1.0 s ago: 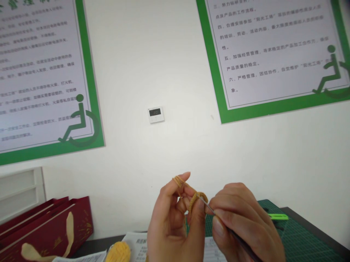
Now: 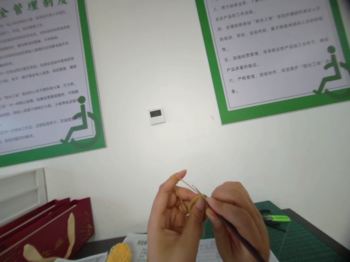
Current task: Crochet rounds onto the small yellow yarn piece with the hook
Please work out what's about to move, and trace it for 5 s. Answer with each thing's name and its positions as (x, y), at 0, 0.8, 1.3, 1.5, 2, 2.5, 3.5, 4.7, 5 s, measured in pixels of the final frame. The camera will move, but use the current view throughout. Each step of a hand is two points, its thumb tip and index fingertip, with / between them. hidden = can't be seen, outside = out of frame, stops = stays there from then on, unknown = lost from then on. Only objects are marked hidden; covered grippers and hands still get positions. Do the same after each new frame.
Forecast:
small yellow crochet piece: (199, 205) (201, 208) (199, 214) (200, 212) (198, 205) (198, 204) (202, 208) stops
crochet hook with dark red handle: (230, 226) (235, 218) (234, 186) (217, 184) (220, 184) (223, 181) (237, 231) (216, 187) (235, 221)
left hand: (205, 197)/(186, 174) (205, 199)/(187, 174) (201, 200)/(193, 175) (202, 199)/(197, 179) (201, 193)/(191, 177) (202, 194)/(192, 178) (205, 198)/(193, 179) (206, 196)/(192, 176) (205, 194)/(190, 174)
right hand: (214, 209)/(207, 211) (209, 203)/(208, 207) (229, 187)/(222, 190) (220, 176)/(213, 193) (210, 185)/(207, 186) (217, 180)/(214, 184) (221, 211)/(211, 210) (210, 180)/(214, 198) (207, 203)/(205, 205)

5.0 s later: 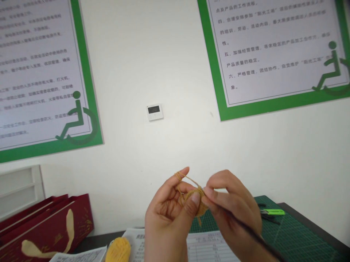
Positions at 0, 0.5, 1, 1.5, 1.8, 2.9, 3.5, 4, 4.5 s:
small yellow crochet piece: (199, 202) (199, 215) (201, 205) (198, 206) (197, 206) (201, 210) (201, 207) (198, 203) (202, 214)
crochet hook with dark red handle: (232, 218) (234, 183) (230, 181) (239, 181) (241, 182) (234, 224) (224, 177) (230, 222) (238, 189)
left hand: (202, 190)/(187, 169) (202, 202)/(196, 178) (204, 195)/(192, 175) (203, 196)/(191, 178) (201, 194)/(191, 177) (206, 200)/(192, 174) (203, 194)/(191, 175) (201, 194)/(190, 173) (204, 200)/(196, 176)
right hand: (203, 199)/(201, 201) (235, 180)/(227, 190) (220, 181)/(214, 182) (224, 183)/(219, 186) (225, 184)/(220, 186) (211, 208)/(211, 211) (221, 170)/(216, 188) (205, 201)/(203, 211) (232, 190)/(226, 192)

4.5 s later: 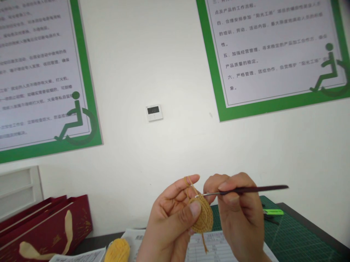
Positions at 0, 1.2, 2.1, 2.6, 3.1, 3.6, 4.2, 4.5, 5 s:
small yellow crochet piece: (202, 215) (201, 210) (200, 207) (201, 206) (201, 210) (202, 216) (202, 206) (201, 205) (201, 203)
crochet hook with dark red handle: (238, 191) (230, 177) (229, 234) (217, 179) (228, 224) (222, 183) (234, 178) (245, 182) (243, 230)
left hand: (204, 201)/(196, 177) (202, 195)/(181, 167) (203, 195)/(177, 164) (201, 193)/(179, 164) (203, 196)/(185, 167) (204, 201)/(192, 172) (203, 193)/(187, 171) stops
right hand: (231, 192)/(226, 194) (227, 177)/(220, 183) (209, 204)/(204, 212) (213, 170)/(215, 192) (207, 206)/(205, 214) (222, 172)/(219, 190) (228, 178)/(221, 183) (229, 182)/(223, 186) (219, 205)/(211, 207)

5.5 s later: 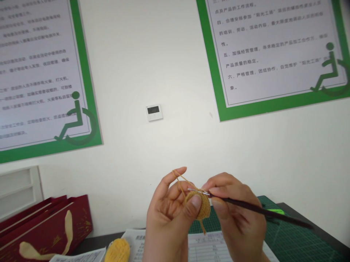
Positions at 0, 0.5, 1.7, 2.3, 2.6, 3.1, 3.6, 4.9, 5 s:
small yellow crochet piece: (201, 205) (200, 202) (198, 213) (204, 207) (202, 207) (203, 205) (205, 212) (200, 203) (201, 209)
crochet hook with dark red handle: (241, 204) (258, 205) (230, 180) (227, 183) (228, 176) (251, 183) (247, 236) (235, 206) (232, 226)
left hand: (202, 194)/(184, 170) (203, 191)/(182, 166) (199, 200)/(191, 168) (204, 194)/(184, 165) (203, 192)/(186, 168) (204, 193)/(186, 168) (205, 197)/(188, 168) (198, 190)/(180, 165) (203, 195)/(188, 167)
right hand: (212, 197)/(212, 196) (223, 196)/(219, 194) (233, 177)/(226, 188) (216, 184)/(211, 186) (224, 176)/(218, 182) (230, 185)/(224, 187) (226, 216)/(215, 217) (207, 195)/(207, 199) (209, 202)/(203, 207)

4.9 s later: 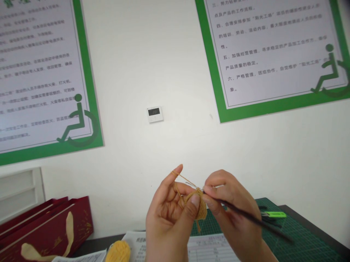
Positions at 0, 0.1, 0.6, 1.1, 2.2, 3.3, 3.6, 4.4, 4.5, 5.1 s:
small yellow crochet piece: (199, 205) (200, 210) (198, 215) (199, 205) (201, 208) (199, 205) (200, 207) stops
crochet hook with dark red handle: (232, 207) (230, 226) (219, 183) (229, 180) (244, 226) (215, 185) (232, 226) (222, 185) (229, 187) (241, 181)
left hand: (197, 192)/(180, 167) (201, 196)/(188, 169) (201, 200)/(193, 175) (202, 193)/(190, 174) (203, 197)/(190, 173) (201, 192)/(187, 169) (202, 194)/(185, 168) (205, 197)/(192, 173) stops
right hand: (206, 197)/(206, 200) (207, 203)/(202, 208) (221, 176)/(217, 196) (223, 180)/(217, 184) (217, 211)/(209, 208) (206, 177)/(210, 194) (208, 199)/(204, 205) (218, 186)/(210, 191) (219, 187)/(214, 190) (230, 183)/(223, 186)

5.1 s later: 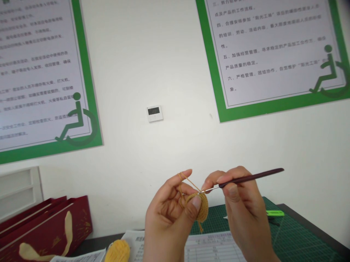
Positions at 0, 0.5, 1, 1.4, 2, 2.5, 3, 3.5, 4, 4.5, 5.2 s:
small yellow crochet piece: (201, 207) (199, 205) (200, 206) (200, 207) (201, 210) (201, 209) (199, 204) (199, 217) (202, 208) (201, 208) (200, 206)
crochet hook with dark red handle: (240, 180) (260, 209) (240, 229) (250, 223) (236, 222) (238, 179) (231, 189) (244, 191) (228, 182) (244, 180) (237, 233)
left hand: (204, 194)/(190, 172) (202, 192)/(188, 173) (204, 195)/(189, 173) (203, 196)/(189, 174) (204, 197)/(187, 170) (202, 193)/(184, 167) (203, 193)/(185, 167) (203, 206)/(194, 171) (205, 195)/(191, 173) (205, 195)/(191, 174) (206, 196)/(192, 177)
right hand: (228, 181)/(222, 184) (222, 201)/(214, 198) (219, 207)/(210, 207) (221, 208)/(214, 205) (210, 204)/(210, 212) (227, 175)/(220, 185) (211, 188)/(212, 193) (233, 193)/(225, 194) (221, 183)/(215, 185) (233, 185)/(226, 187) (221, 216)/(211, 213)

